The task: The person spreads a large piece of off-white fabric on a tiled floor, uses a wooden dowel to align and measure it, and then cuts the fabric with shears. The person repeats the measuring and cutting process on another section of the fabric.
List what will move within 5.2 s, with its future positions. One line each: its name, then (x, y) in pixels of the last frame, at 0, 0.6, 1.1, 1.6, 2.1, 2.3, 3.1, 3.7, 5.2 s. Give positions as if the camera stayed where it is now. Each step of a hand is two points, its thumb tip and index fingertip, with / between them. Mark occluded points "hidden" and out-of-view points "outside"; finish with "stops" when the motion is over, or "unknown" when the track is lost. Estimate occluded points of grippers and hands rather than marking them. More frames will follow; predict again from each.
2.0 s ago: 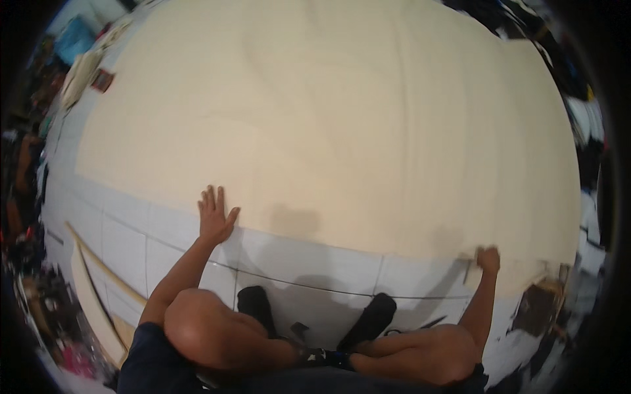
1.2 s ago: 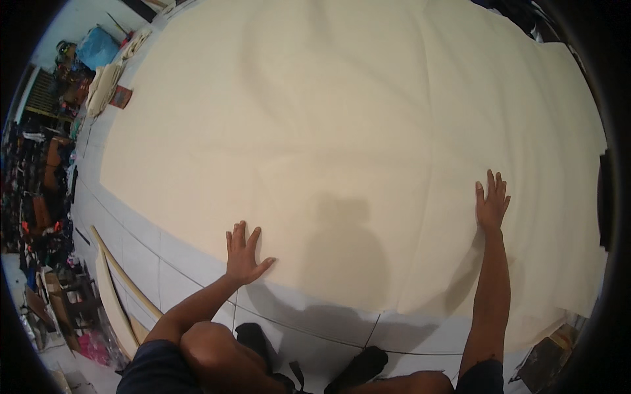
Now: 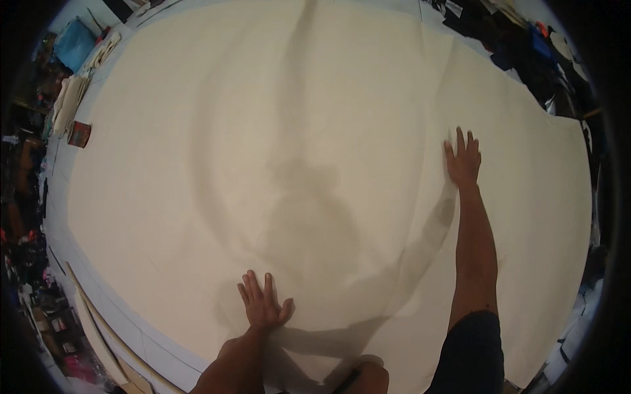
large off-white fabric: (325, 177) (340, 167) (367, 151) (352, 102) (325, 96) (330, 99) (364, 161) (316, 190) (309, 328)
left hand: (288, 298)/(265, 274) (286, 283)/(261, 260) (356, 116)/(334, 94) (362, 126)/(341, 106) (360, 134)/(341, 112) (363, 134)/(344, 112) (351, 114)/(336, 97) (193, 381)/(189, 374) (193, 326)/(175, 311)
right hand: (448, 147)/(460, 132) (446, 138)/(464, 130) (450, 144)/(466, 136) (449, 55)/(453, 48) (426, 50)/(433, 43) (421, 43)/(432, 37) (443, 192)/(458, 180) (410, 350)/(426, 341) (354, 390)/(353, 387)

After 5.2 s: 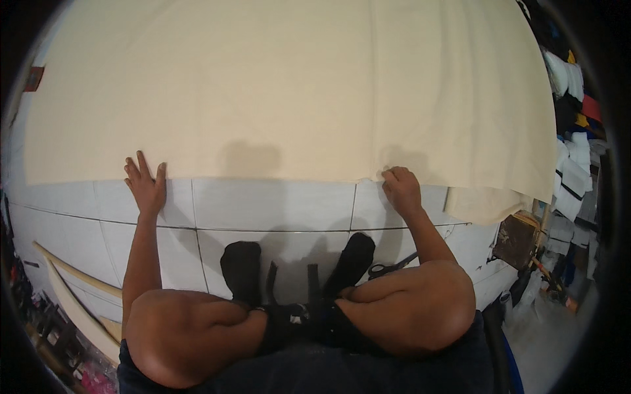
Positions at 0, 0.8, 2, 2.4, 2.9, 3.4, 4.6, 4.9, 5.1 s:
large off-white fabric: (306, 89) (300, 87) (148, 46) stops
long wooden dowel: (87, 278) (87, 278) (87, 278) (87, 278) (70, 249) (69, 123) (89, 144) (108, 114) (168, 46)
right hand: (386, 185)/(385, 173) (368, 186)/(364, 178) (334, 203)/(338, 174) (350, 198)/(352, 178) (246, 143)/(238, 121) (193, 130)/(191, 103) (210, 156)/(201, 135) (193, 130)/(181, 109) (239, 87)/(238, 63)

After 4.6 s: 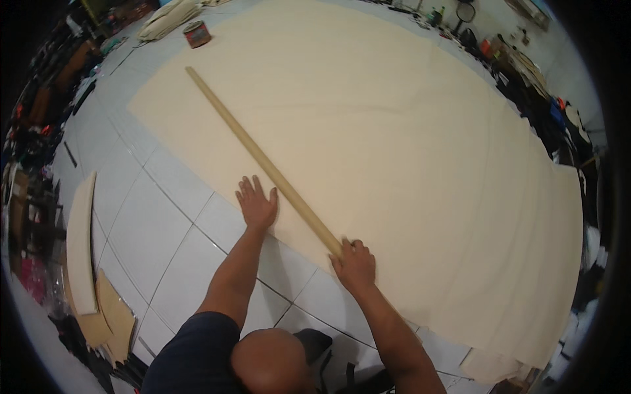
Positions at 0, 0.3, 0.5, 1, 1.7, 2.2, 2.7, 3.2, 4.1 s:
long wooden dowel: (281, 183) (307, 176) (376, 166) (497, 241) (453, 202) (397, 174) (471, 183) (506, 220) (367, 75)
left hand: (273, 190)/(253, 176) (275, 192)/(254, 177) (275, 192)/(254, 177) (318, 228)/(300, 203) (319, 228)/(298, 205) (317, 229)/(297, 205) (313, 231)/(294, 206) (339, 173)/(322, 155) (357, 170)/(335, 153)
right hand: (337, 256)/(341, 238) (333, 228)/(336, 207) (381, 218)/(390, 200) (480, 283)/(490, 278) (441, 277)/(453, 265) (418, 234)/(421, 216) (462, 223)/(470, 210) (494, 254)/(502, 249) (420, 133)/(417, 120)

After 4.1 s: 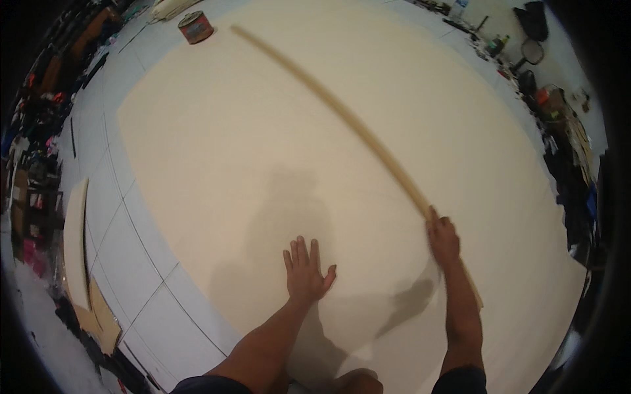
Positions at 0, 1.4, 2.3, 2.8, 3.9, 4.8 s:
large off-white fabric: (350, 177) (350, 177) (350, 177) (350, 177) (350, 177) (405, 239)
long wooden dowel: (380, 153) (352, 71) (426, 165) (425, 195) (456, 385) (464, 367)
left hand: (333, 267)/(313, 241) (335, 281)/(315, 259) (325, 279)/(306, 252) (323, 270)/(304, 243) (137, 296)/(139, 290) (224, 292)/(222, 287)
right hand: (429, 227)/(433, 208) (392, 118)/(388, 101) (450, 253)/(456, 237) (422, 280)/(432, 263) (394, 389)/(410, 382) outside/(432, 393)

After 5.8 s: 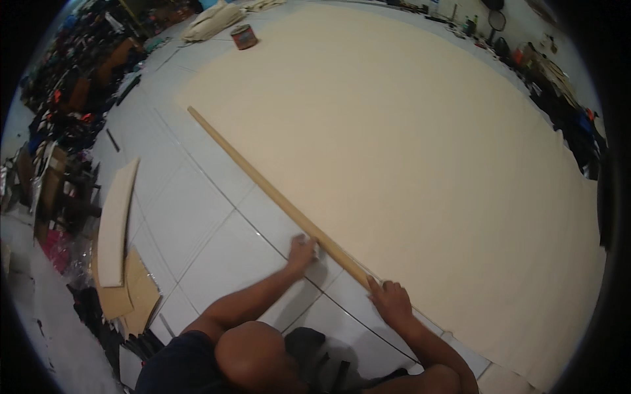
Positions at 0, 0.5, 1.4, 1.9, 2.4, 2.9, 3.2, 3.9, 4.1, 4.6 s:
large off-white fabric: (394, 158) (394, 158) (394, 158) (452, 221) (461, 203) (490, 197) (490, 197) (464, 256) stops
long wooden dowel: (291, 212) (269, 222) (252, 234) (234, 224) stops
black shears: hidden hidden hidden outside outside outside outside (413, 369) (419, 367) (427, 350)
left hand: (316, 241)/(303, 237) (290, 224)/(269, 226) (244, 212)/(222, 207) (300, 188)/(303, 193) (296, 200)/(292, 209) (396, 258)/(399, 243) (421, 328)/(437, 317) (431, 322)/(437, 320) (432, 323)/(437, 321) (434, 327)/(440, 322)
right hand: (372, 298)/(371, 279) (386, 317)/(388, 298) (444, 344)/(458, 330) (425, 378)/(435, 373) outside outside outside (390, 385)/(390, 386) (402, 383)/(396, 383) (409, 363)/(401, 367)

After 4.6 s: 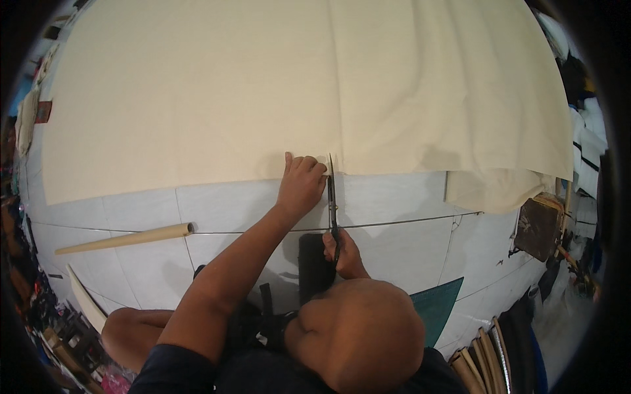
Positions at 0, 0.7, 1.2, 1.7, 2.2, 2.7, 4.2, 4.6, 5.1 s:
large off-white fabric: (296, 84) (296, 78) (295, 75) (294, 71) (292, 65) (296, 61) (297, 19) (300, 20) (295, 17)
black shears: (333, 209) (334, 203) (332, 186) (331, 177) (327, 168) (329, 147) (322, 86) (323, 70) (320, 53)
left hand: (322, 179)/(323, 170) (324, 177)/(326, 171) (323, 176)/(324, 172) (321, 178)/(322, 173) (313, 188)/(316, 171) (314, 199)/(315, 175) (310, 204)/(317, 173) (320, 204)/(330, 169) (316, 205)/(329, 172)
right hand: (326, 235)/(327, 242) (324, 226)/(329, 238) (323, 212)/(328, 226) (322, 201)/(328, 213) (318, 188)/(322, 205) (318, 167)/(325, 185) (307, 101)/(318, 123) (312, 78)/(315, 109) (308, 61)/(315, 85)

